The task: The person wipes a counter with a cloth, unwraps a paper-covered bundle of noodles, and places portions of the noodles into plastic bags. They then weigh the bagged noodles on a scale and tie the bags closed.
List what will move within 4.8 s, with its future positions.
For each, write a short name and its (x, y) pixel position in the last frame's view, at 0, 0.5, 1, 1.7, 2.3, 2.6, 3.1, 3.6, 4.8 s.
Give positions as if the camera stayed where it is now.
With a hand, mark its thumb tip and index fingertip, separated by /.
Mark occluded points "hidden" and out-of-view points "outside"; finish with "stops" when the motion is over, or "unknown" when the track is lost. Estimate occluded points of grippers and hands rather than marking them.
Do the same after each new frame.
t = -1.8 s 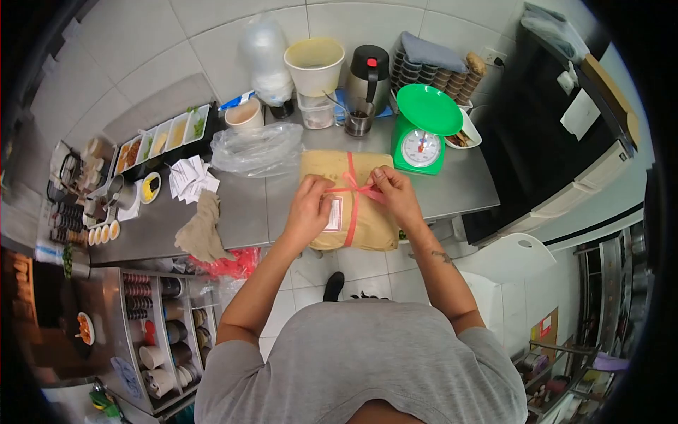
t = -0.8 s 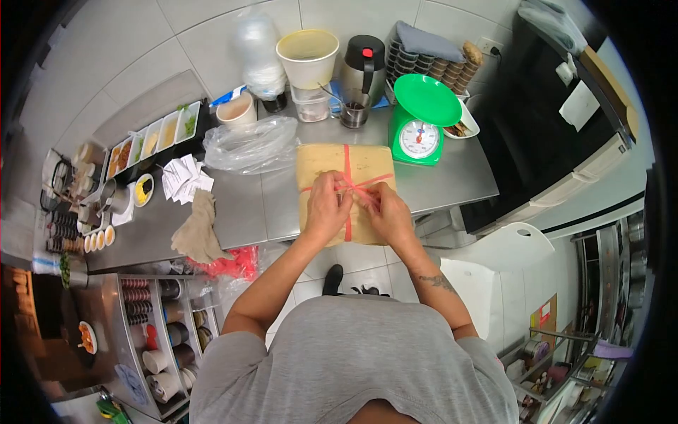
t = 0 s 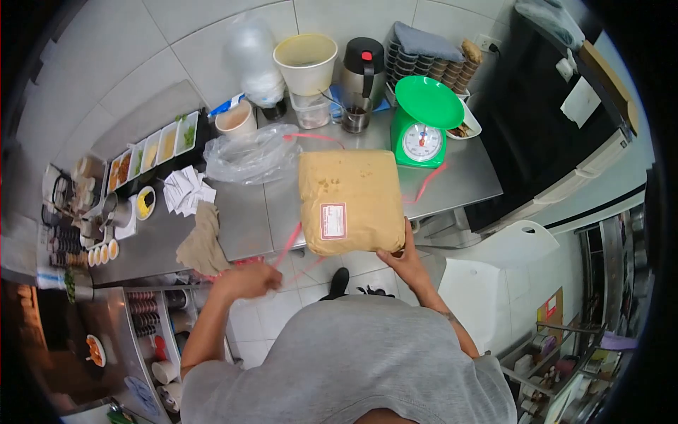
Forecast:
pink plastic string: (290, 244) (469, 205) (541, 357) (533, 389) (585, 354) (604, 323) (605, 270) hidden hidden
left hand: (276, 283)/(274, 281) (596, 149)/(572, 167) (535, 278)/(530, 271) (540, 377)/(537, 375) (595, 353)/(594, 353) (608, 318)/(609, 317) (596, 277)/(599, 268) (575, 267)/(572, 265) (499, 399)/(496, 398)
right hand: (381, 248)/(400, 218) (407, 236)/(428, 175) (546, 391)/(535, 401) (527, 405)/(527, 405) (584, 350)/(581, 347) (602, 329)/(601, 323) (611, 265)/(610, 265) (614, 190)/(609, 188) (520, 317)/(518, 315)

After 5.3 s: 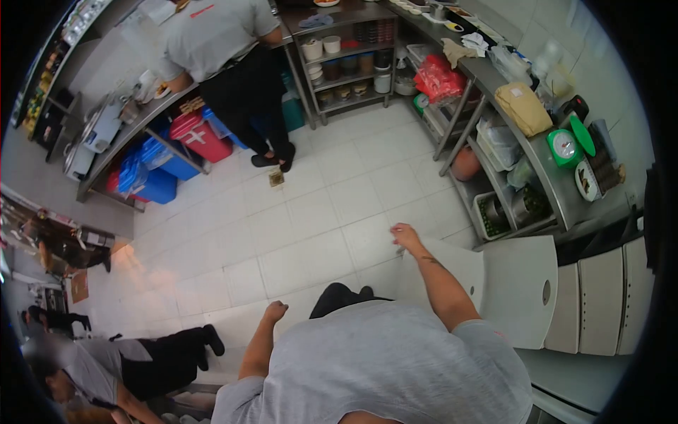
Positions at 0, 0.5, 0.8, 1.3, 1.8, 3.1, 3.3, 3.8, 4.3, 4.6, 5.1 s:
brown paper noodle package: (523, 109) (523, 109) (523, 109) (524, 106) (522, 104) (506, 86) (504, 91) (494, 78) (497, 80) (504, 73) (488, 64)
beige cloth: (457, 51) (457, 51) (457, 51) (457, 51) (446, 36) (444, 25) stops
large clear plastic bag: (510, 66) (510, 66) (510, 66) (510, 66) (510, 66) (542, 122) stops
left hand: (290, 306)/(284, 308) (309, 189)/(302, 189) (378, 119)/(371, 121) (476, 88)/(475, 88) (447, 43)/(453, 41) (532, 99)/(545, 100) (515, 63)/(520, 59) (482, 54)/(479, 54) (485, 58)/(485, 63) (486, 59)/(486, 65) (456, 26)/(459, 27)
right hand: (391, 231)/(390, 232) (442, 233)/(444, 235) (466, 180)/(465, 183) (523, 114)/(537, 112) (520, 110)/(529, 110) (506, 94)/(521, 100) (510, 92)/(522, 106) (512, 81)/(517, 95) (518, 79)/(519, 84) (521, 58)/(523, 60) (455, 39)/(452, 36)

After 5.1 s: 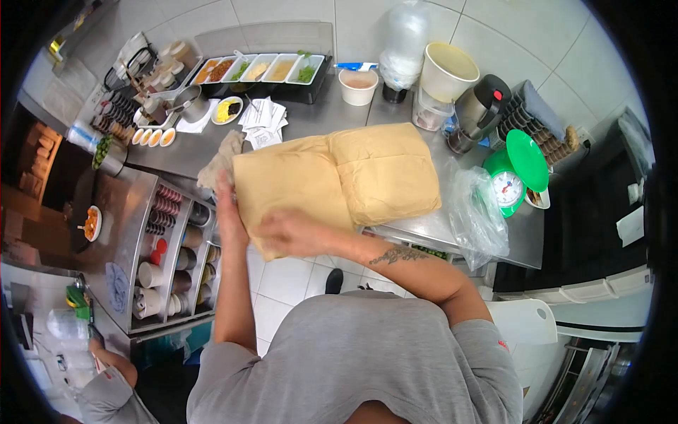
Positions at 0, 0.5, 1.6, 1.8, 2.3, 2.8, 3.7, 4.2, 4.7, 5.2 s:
brown paper noodle package: (344, 185) (343, 197) (351, 179) (345, 168) (345, 158) (355, 165) (332, 155) (339, 145) (327, 150) (327, 166)
block of yellow noodles: hidden (363, 191) (368, 148) (355, 137) (345, 127) (338, 145) stops
left hand: (247, 185)/(249, 170) (293, 192)/(291, 172) (373, 133)/(371, 101) (359, 97)/(358, 89) (320, 34)/(322, 35) (365, 125)/(374, 110) (310, 150)/(303, 104) (315, 39)/(317, 36) (318, 62)/(311, 42) (271, 238)/(270, 226)
right hand: (278, 238)/(268, 232) (375, 230)/(370, 217) (439, 137)/(432, 137) (420, 99)/(412, 101) (358, 150)/(351, 138) (383, 159)/(381, 149) (358, 101)/(370, 84) (379, 229)/(385, 173) (375, 224)/(375, 199) (388, 217)/(389, 206)

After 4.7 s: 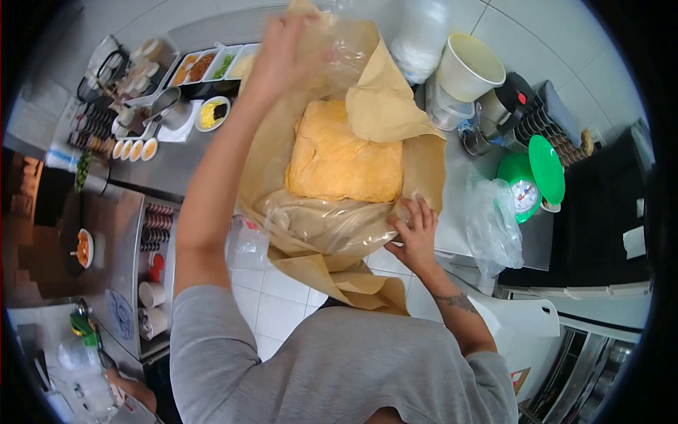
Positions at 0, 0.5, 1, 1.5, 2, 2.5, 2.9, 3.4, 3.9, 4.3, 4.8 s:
brown paper noodle package: (339, 170) (338, 175) (336, 162) (338, 169) (326, 165) stops
block of yellow noodles: (345, 154) (345, 154) (345, 154) (346, 155) (337, 149) stops
large clear plastic bag: (493, 226) (493, 226) (493, 226) (493, 226) (493, 226) (497, 238) (470, 195) (474, 195) (473, 195) stops
left hand: (325, 60)/(315, 34) (276, 256)/(273, 242) (245, 228)/(244, 211) (201, 194)/(198, 175) (197, 168)/(201, 161) (497, 236)/(506, 231) (475, 170)/(477, 165) (470, 172)/(474, 172) (448, 183)/(471, 175) (455, 180)/(460, 176) (507, 194)/(511, 172)
right hand: (391, 243)/(393, 219) (406, 236)/(407, 225) (390, 251)/(384, 242) (391, 168)/(401, 147) (385, 153)/(395, 133) (486, 241)/(486, 233) (455, 242)/(451, 225) (462, 240)/(458, 220) (458, 234)/(460, 217) (457, 211)/(458, 210) (531, 201)/(543, 197)

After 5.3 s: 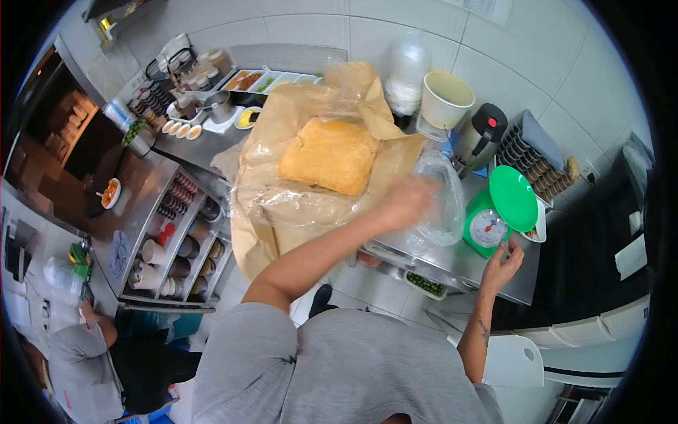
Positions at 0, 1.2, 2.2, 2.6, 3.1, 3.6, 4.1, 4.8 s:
small clear plastic bag: hidden hidden (406, 51) (402, 25) (368, 183) (371, 254) (451, 256) (478, 259)
left hand: (421, 200)/(431, 184) (324, 89)/(327, 68) (236, 158)/(232, 148) (268, 113)/(264, 98) (361, 164)/(366, 161) (340, 178)/(348, 171) (428, 213)/(444, 212) (434, 229)/(455, 227)
right hand: (498, 243)/(507, 237) (348, 91)/(347, 69) (412, 45)/(417, 37) outside (363, 194)/(383, 161) (384, 234)/(378, 231) (459, 231)/(464, 228) (488, 229)/(517, 234)

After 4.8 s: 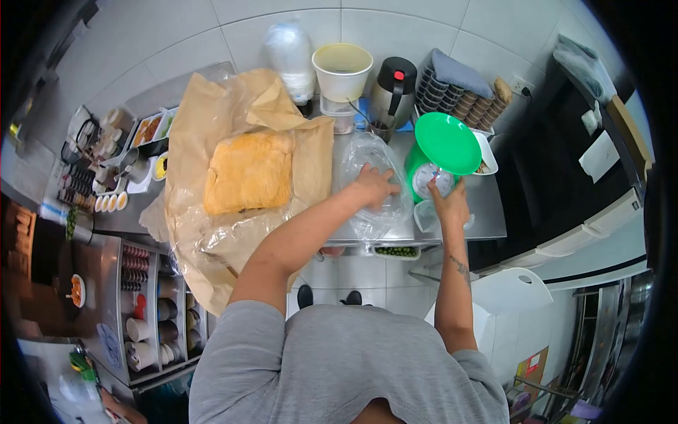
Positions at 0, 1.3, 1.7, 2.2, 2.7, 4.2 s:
beige cloth: (154, 218) (154, 218) (154, 218) (154, 218) (154, 218) (315, 228)
small clear plastic bag: (432, 217) (310, 271) (309, 259) (309, 200) (269, 202) (411, 294)
left hand: (375, 205)/(396, 194) (220, 144)/(228, 131) (238, 154)/(229, 144) (243, 145)/(235, 145) (239, 203)/(242, 207) (291, 206)/(311, 186)
right hand: (431, 185)/(464, 177) (294, 252)/(293, 232) (311, 237)/(307, 232) (323, 177)/(323, 175) (295, 202)/(296, 192) (411, 260)/(406, 267)

